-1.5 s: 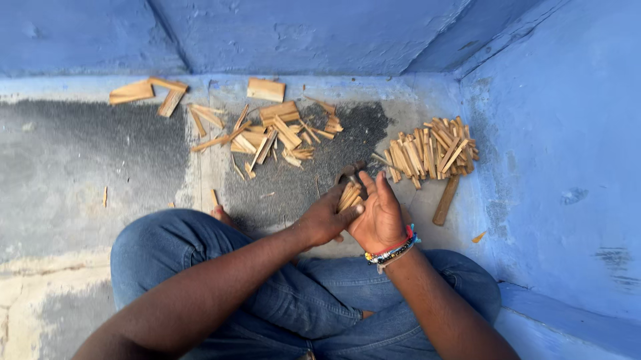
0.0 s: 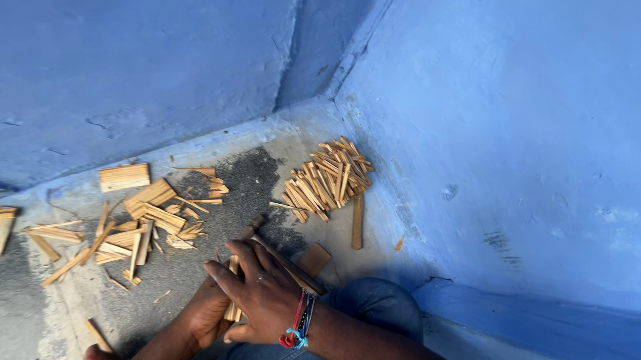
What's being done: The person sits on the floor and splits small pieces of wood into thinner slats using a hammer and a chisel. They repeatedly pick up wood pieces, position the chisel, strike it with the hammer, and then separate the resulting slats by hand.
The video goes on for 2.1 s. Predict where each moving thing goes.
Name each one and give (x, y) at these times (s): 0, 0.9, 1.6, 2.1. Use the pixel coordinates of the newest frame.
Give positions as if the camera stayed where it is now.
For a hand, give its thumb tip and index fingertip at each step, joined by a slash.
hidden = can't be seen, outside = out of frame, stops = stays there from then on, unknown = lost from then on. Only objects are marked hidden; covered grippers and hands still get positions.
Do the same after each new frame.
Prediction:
small bundle of wooden slats: (235, 290) (231, 269) (243, 254) (270, 222)
left hand: (250, 280)/(255, 264) (201, 253)/(241, 247) (209, 248)/(246, 241) (245, 276)/(240, 249)
right hand: (232, 337)/(213, 265) (236, 269)/(233, 246) (239, 249)/(238, 231) (263, 239)/(268, 212)

